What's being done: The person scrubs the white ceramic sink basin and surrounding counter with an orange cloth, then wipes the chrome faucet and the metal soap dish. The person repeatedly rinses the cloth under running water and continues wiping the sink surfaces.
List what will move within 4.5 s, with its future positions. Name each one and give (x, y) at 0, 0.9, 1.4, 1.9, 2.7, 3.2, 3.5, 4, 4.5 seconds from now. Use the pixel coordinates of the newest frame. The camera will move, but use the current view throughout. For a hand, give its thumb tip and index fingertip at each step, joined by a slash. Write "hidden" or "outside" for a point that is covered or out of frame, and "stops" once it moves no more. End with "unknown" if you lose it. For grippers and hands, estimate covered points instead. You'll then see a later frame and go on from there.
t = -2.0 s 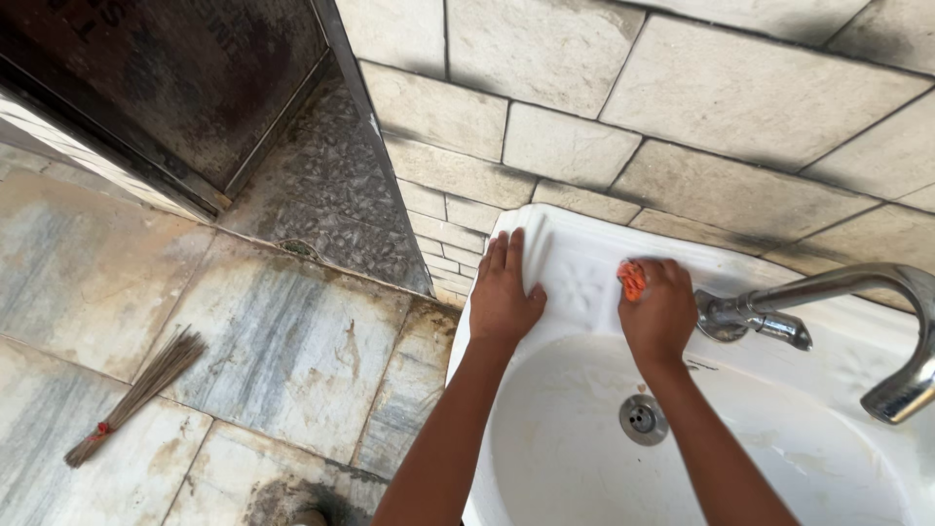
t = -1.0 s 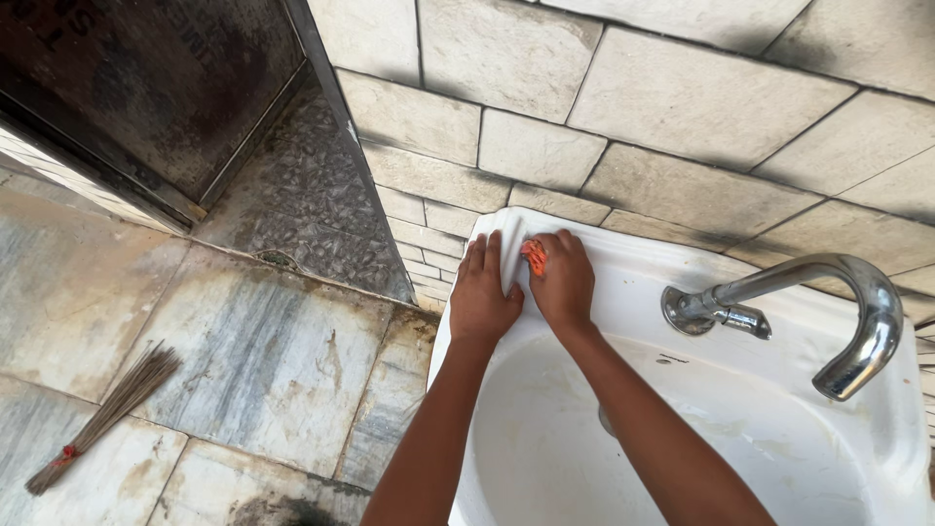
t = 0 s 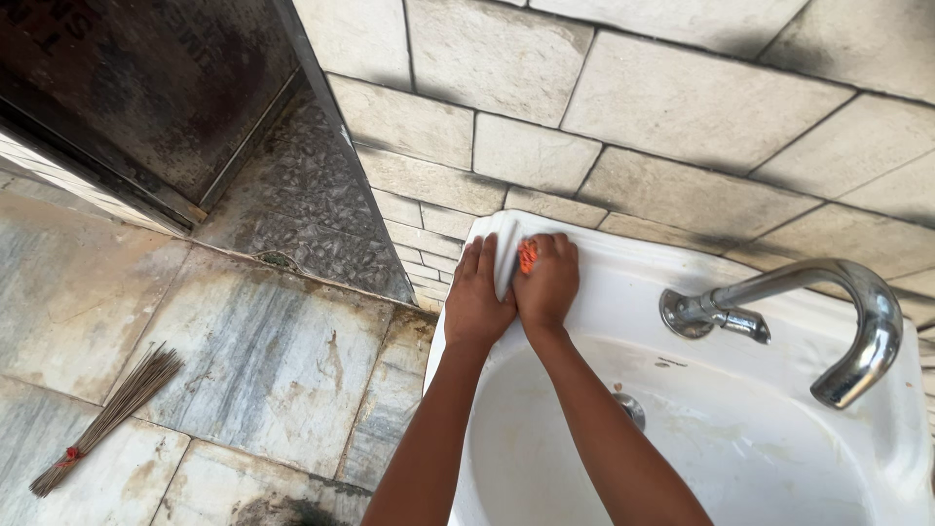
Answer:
orange cloth: (527, 257) (570, 274) (536, 312) (556, 324) (577, 284) (583, 319) (609, 336) (603, 327) (594, 325)
left hand: (511, 287)/(489, 232) (512, 293)/(492, 233) (512, 289)/(494, 232) (508, 275)/(491, 236) (506, 280)/(485, 232) (503, 278)/(486, 233) (500, 282)/(486, 236) (500, 274)/(484, 234) (498, 268)/(491, 236)
right hand: (534, 267)/(539, 245) (576, 297)/(581, 257) (548, 315)/(535, 292) (567, 326)/(550, 299) (583, 288)/(582, 262) (578, 307)/(584, 293) (615, 330)/(613, 311) (606, 331)/(602, 305) (597, 317)/(591, 303)

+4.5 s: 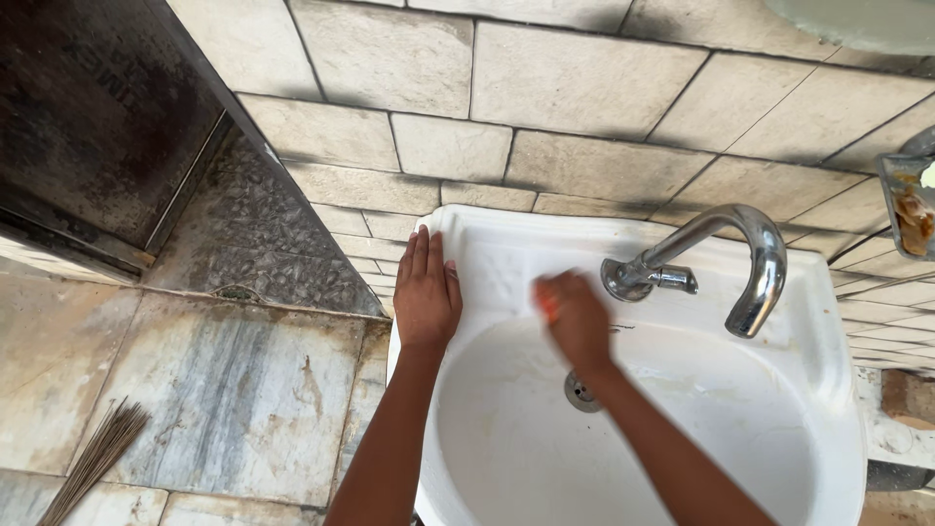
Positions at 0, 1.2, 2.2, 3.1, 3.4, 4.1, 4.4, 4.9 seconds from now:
orange cloth: (546, 301) (583, 302) (498, 254) (507, 229) (565, 242) (545, 247) (530, 238) (526, 234)
left hand: (447, 262)/(436, 233) (451, 260)/(434, 231) (457, 275)/(429, 233) stops
right hand: (548, 293)/(540, 281) (588, 315)/(589, 283) (505, 258)/(500, 237) (507, 237)/(506, 208) (562, 238)/(562, 215) (546, 246)/(544, 224) (539, 252)/(531, 222) (535, 246)/(527, 218)

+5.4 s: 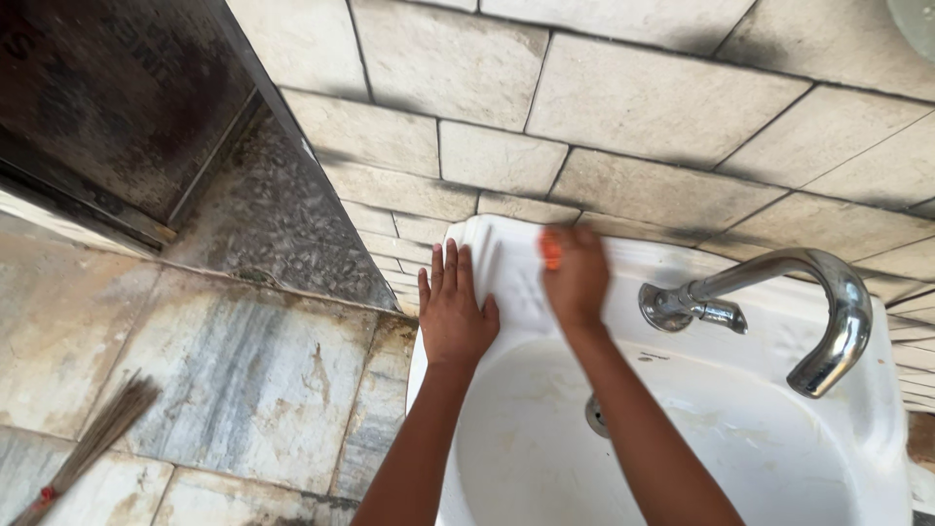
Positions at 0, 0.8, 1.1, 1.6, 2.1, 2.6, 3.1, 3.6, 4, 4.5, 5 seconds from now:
orange cloth: (551, 250) (616, 265) (526, 256) (495, 251) (551, 276) (584, 283) (605, 256) (614, 266) (595, 267) (567, 268) (555, 265)
left hand: (485, 298)/(461, 248) (482, 301)/(457, 248) (486, 300)/(457, 249) (484, 300)/(454, 248) (485, 299)/(456, 249) (482, 301)/(456, 247) (486, 297)/(444, 246) stops
right hand: (561, 261)/(555, 235) (612, 279)/(623, 246) (535, 252)/(527, 232) (500, 253)/(489, 230) (555, 283)/(551, 251) (579, 276)/(586, 259) (598, 251)/(603, 232) (609, 262)/(620, 242) (603, 267)/(600, 238) (578, 267)/(570, 239) (565, 266)/(558, 238)

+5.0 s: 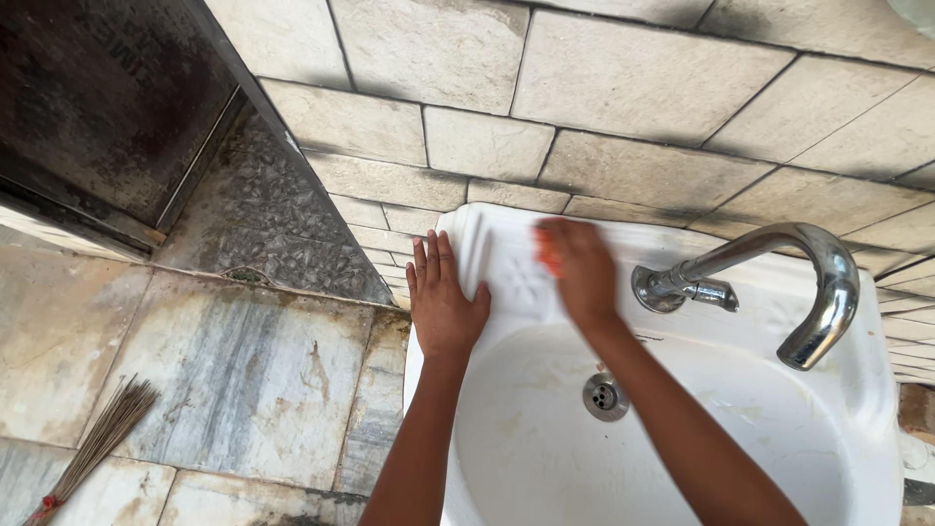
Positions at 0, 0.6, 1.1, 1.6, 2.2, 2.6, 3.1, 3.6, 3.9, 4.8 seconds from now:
orange cloth: (548, 250) (611, 266) (578, 265) (555, 264) (623, 247) (531, 241) (536, 246) (532, 255) (548, 258) (732, 367)
left hand: (480, 285)/(439, 234) (478, 285)/(436, 232) (481, 285)/(440, 232) (479, 289)/(438, 235) (479, 288)/(438, 234) (481, 285)/(436, 234) (481, 286)/(439, 235) (481, 291)/(440, 238) (479, 289)/(438, 238) (469, 291)/(462, 241)
right hand: (557, 251)/(550, 223) (607, 264)/(612, 240) (589, 275)/(579, 249) (559, 270)/(556, 244) (613, 235)/(624, 216) (547, 245)/(536, 218) (544, 254)/(535, 228) (537, 259)/(529, 231) (542, 255)/(545, 224) (734, 377)/(738, 343)

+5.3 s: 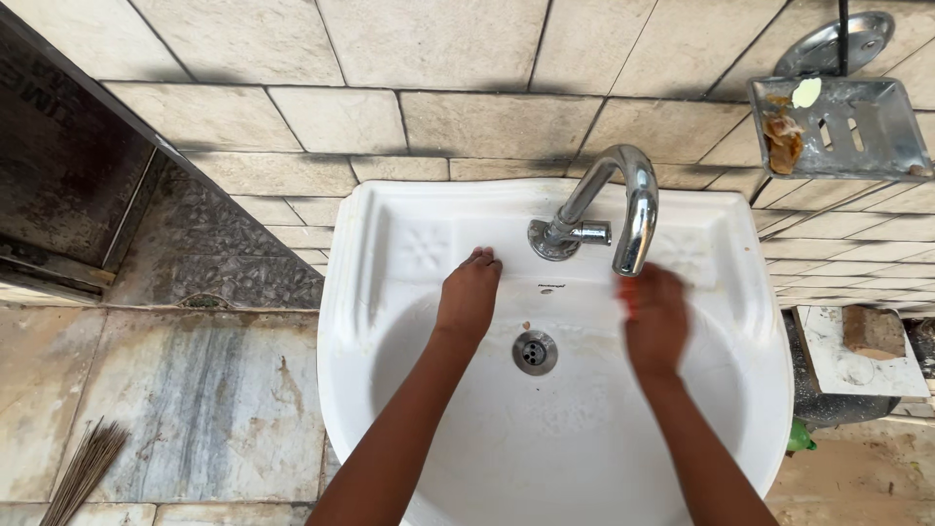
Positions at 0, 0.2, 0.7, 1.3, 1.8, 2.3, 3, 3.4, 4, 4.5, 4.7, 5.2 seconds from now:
orange cloth: (630, 297) (589, 288) (628, 291) (653, 269) (628, 247) (635, 231) (634, 225) (622, 245) (628, 248) (613, 267) (612, 266) (645, 236)
curved chrome faucet: (615, 165) (615, 165) (615, 165) (615, 165) (615, 165) (615, 165) (637, 168) (631, 163) (607, 139) stops
left hand: (485, 278)/(495, 266) (489, 280)/(499, 278) (481, 276)/(488, 272) (523, 274)/(522, 262) (547, 277)/(544, 257) (546, 275)/(544, 256) (665, 210)/(617, 143) (616, 191)/(659, 114) (556, 155)/(620, 118) (552, 292)/(528, 231) (556, 289)/(530, 225) (543, 284)/(538, 235)
right hand: (634, 295)/(626, 271) (596, 291)/(587, 266) (636, 291)/(634, 265) (648, 285)/(652, 250) (629, 244)/(634, 225) (608, 266)/(612, 232) (601, 272)/(628, 237) (626, 272)/(618, 246) (637, 275)/(622, 231) (619, 278)/(602, 245) (617, 293)/(604, 245) (651, 247)/(644, 212)

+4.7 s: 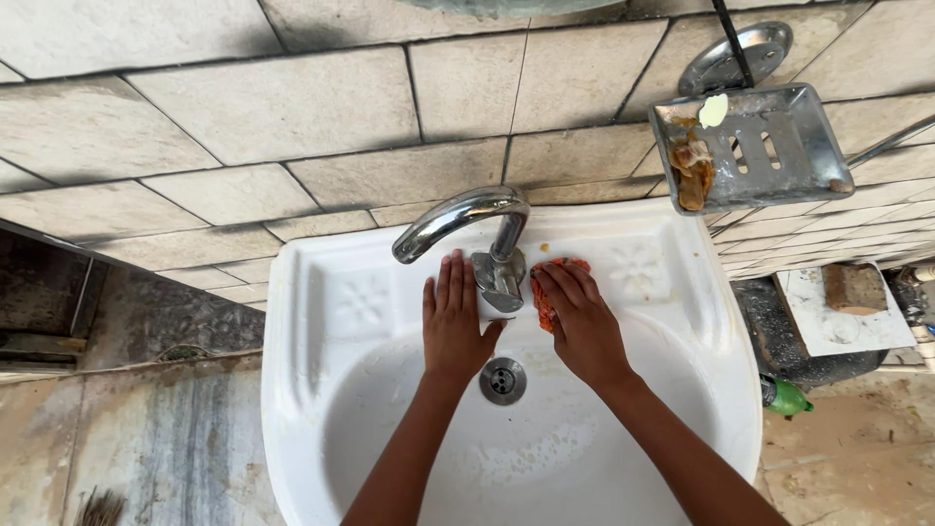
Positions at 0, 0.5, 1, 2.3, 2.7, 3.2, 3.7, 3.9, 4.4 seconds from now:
orange cloth: (551, 291) (582, 252) (572, 256) (577, 270) (561, 262) (575, 250) (536, 271) (570, 257) (584, 229)
right hand: (561, 318)/(538, 270) (591, 262)/(577, 228) (581, 269)/(574, 236) (590, 287)/(587, 259) (573, 271)/(560, 248) (580, 269)/(574, 239) (544, 255)/(534, 224) (581, 261)/(562, 239) (594, 233)/(579, 198)

